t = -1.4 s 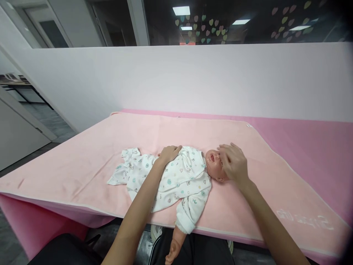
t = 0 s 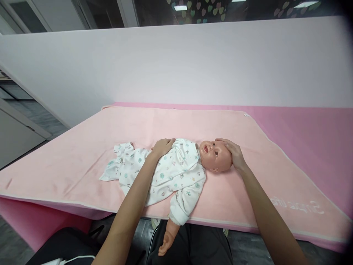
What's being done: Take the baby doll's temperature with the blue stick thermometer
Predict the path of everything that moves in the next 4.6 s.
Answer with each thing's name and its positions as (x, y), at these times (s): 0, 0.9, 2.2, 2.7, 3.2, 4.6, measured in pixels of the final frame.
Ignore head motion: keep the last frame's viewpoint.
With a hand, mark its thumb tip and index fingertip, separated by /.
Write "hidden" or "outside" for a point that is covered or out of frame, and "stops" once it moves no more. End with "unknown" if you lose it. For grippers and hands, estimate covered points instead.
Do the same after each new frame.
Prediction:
left hand: (175, 139)/(174, 145) (175, 138)/(173, 146) (175, 138)/(173, 147) (175, 139)/(173, 147) (179, 137)/(181, 135) (180, 135)/(185, 137)
right hand: (225, 142)/(217, 141) (224, 143)/(218, 141) (226, 141)/(218, 142) (223, 144)/(216, 146) (227, 143)/(220, 142) (219, 114)/(214, 124)

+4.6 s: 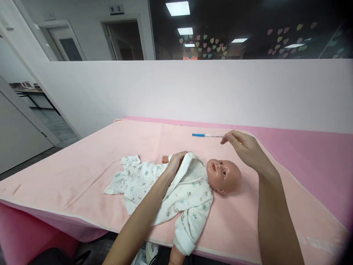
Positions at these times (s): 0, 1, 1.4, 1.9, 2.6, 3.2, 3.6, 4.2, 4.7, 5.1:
blue stick thermometer: (208, 135) (233, 215) (240, 226) stops
baby doll in white patterned onesie: (178, 187) (176, 194) (175, 193) (175, 192) (175, 194) stops
left hand: (189, 152)/(192, 154) (204, 172)/(204, 171) (197, 166)/(201, 165) (193, 162)/(195, 161) (199, 171)/(199, 169) (198, 181)/(200, 172) (196, 175)/(199, 171) (195, 175)/(201, 170) (192, 175)/(201, 169) (197, 176)/(202, 170)
right hand: (228, 135)/(223, 144) (254, 220)/(247, 217) (236, 204)/(230, 193) (202, 179)/(195, 174) (201, 177)/(197, 172) (202, 178)/(198, 172) (200, 177)/(198, 173) stops

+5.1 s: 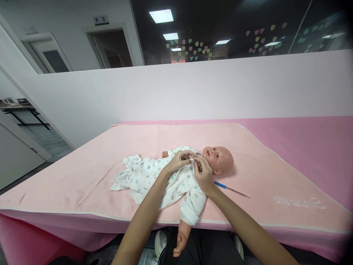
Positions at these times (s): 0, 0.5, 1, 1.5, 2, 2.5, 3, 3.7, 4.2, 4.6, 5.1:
left hand: (194, 162)/(198, 156) (195, 161)/(195, 158) (193, 162)/(194, 161) (189, 162)/(192, 160) (189, 163)/(193, 159) (190, 162)/(193, 158) (187, 171)/(187, 163) (180, 180)/(179, 173) (163, 182)/(164, 177) (187, 169)/(188, 163) (183, 169)/(185, 166)
right hand: (196, 162)/(193, 159) (197, 161)/(195, 157) (197, 162)/(194, 158) (194, 164)/(193, 160) (194, 165)/(191, 160) (194, 163)/(192, 159) (196, 162)/(193, 159) (190, 168)/(183, 163) (189, 167)/(184, 167) (191, 164)/(187, 164) (190, 165)/(185, 164)

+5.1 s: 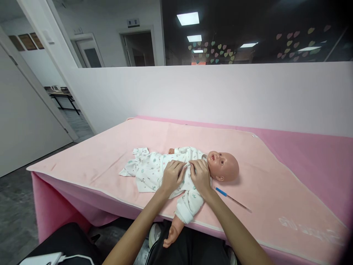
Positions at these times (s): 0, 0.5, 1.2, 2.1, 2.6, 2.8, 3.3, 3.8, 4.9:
baby doll in white patterned onesie: (179, 174) (179, 175) (178, 175) (178, 175) (178, 175) (178, 174) (177, 167) (177, 165) (177, 168)
left hand: (185, 168)/(188, 165) (182, 169)/(190, 165) (185, 169)/(190, 165) (184, 170)/(185, 172) (171, 171)/(171, 168) (175, 173)/(177, 170) (175, 177)/(178, 173) (176, 174)/(178, 171) (172, 178)/(176, 174)
right hand: (193, 165)/(189, 163) (191, 167)/(188, 166) (191, 166)/(189, 167) (192, 165)/(190, 167) (191, 166)/(187, 158) (183, 170)/(179, 166) (179, 174)/(174, 171) (181, 172)/(179, 173) (181, 173)/(180, 176)

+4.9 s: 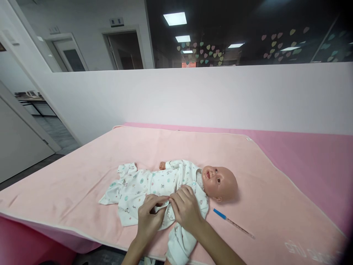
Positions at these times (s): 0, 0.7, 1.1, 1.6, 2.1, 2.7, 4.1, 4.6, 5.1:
left hand: (162, 205)/(167, 200) (164, 203)/(166, 199) (169, 204)/(171, 201) (165, 205)/(168, 201) (162, 205)/(159, 202) (160, 204)/(161, 201) (162, 204)/(160, 195) stops
right hand: (173, 199)/(171, 203) (173, 197)/(171, 199) outside/(178, 262) (201, 206)/(200, 200) unknown

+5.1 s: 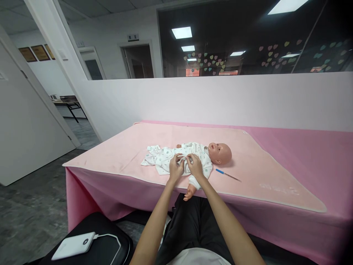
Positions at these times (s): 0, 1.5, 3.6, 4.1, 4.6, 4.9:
blue stick thermometer: (228, 175) (228, 175) (229, 178) (227, 175) (242, 162) (225, 164)
baby doll in white patterned onesie: (185, 160) (185, 160) (193, 148) stops
right hand: (187, 157)/(186, 158) (187, 158)/(186, 158) (237, 193)/(235, 185) (236, 183)/(236, 178) (255, 153)/(254, 163) (234, 152)/(242, 163)

